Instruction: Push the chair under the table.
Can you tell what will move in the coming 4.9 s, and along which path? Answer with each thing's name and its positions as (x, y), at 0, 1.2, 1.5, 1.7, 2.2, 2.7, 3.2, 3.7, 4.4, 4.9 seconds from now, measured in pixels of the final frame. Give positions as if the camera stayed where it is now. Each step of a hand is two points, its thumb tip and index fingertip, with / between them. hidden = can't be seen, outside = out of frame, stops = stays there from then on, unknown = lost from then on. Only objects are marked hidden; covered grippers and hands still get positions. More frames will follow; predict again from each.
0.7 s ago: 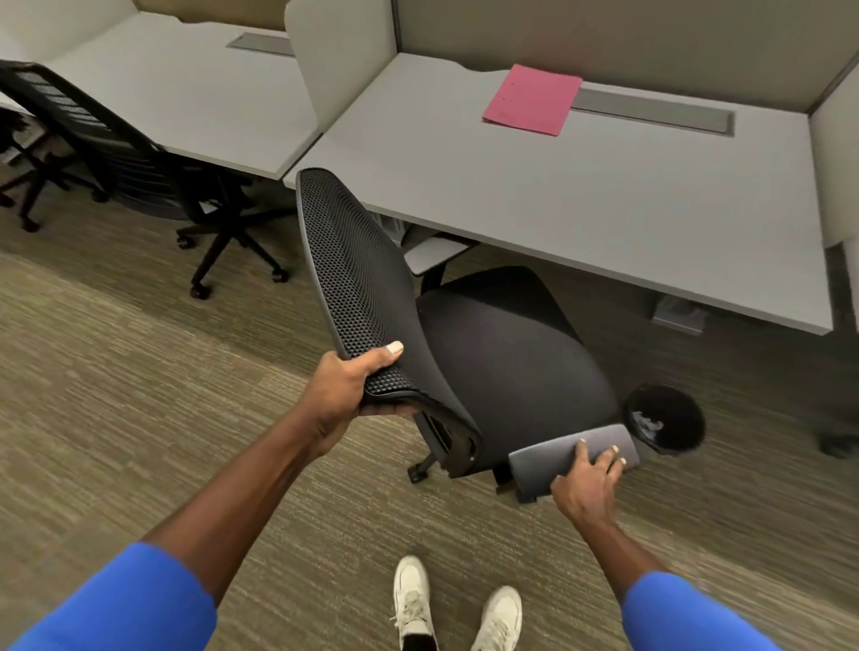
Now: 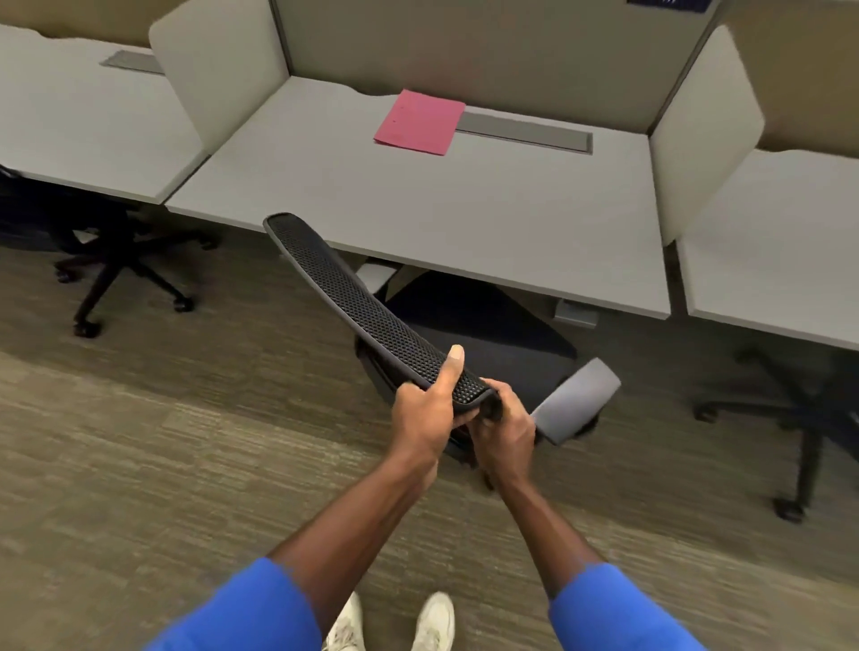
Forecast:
black mesh-back office chair: (423, 362) (387, 349) (364, 336) (350, 322) (340, 317) (337, 301) (349, 275) (360, 253) (368, 238) (368, 239)
left hand: (461, 352)/(469, 382) (318, 294)/(316, 293) (250, 255)/(250, 257) (256, 250)/(250, 250) (259, 241)/(232, 238) (251, 218)/(243, 200) (276, 200)/(272, 205) (288, 177)/(277, 183) (297, 167)/(286, 174) (294, 167)/(284, 174)
right hand: (466, 404)/(480, 383) (472, 382)/(480, 376) (467, 358)/(475, 336) (468, 337)/(476, 312) (461, 357)/(468, 278) (394, 301)/(461, 246) (407, 266)/(454, 239) (414, 242)/(454, 212) (422, 225)/(460, 196) (417, 223)/(459, 197)

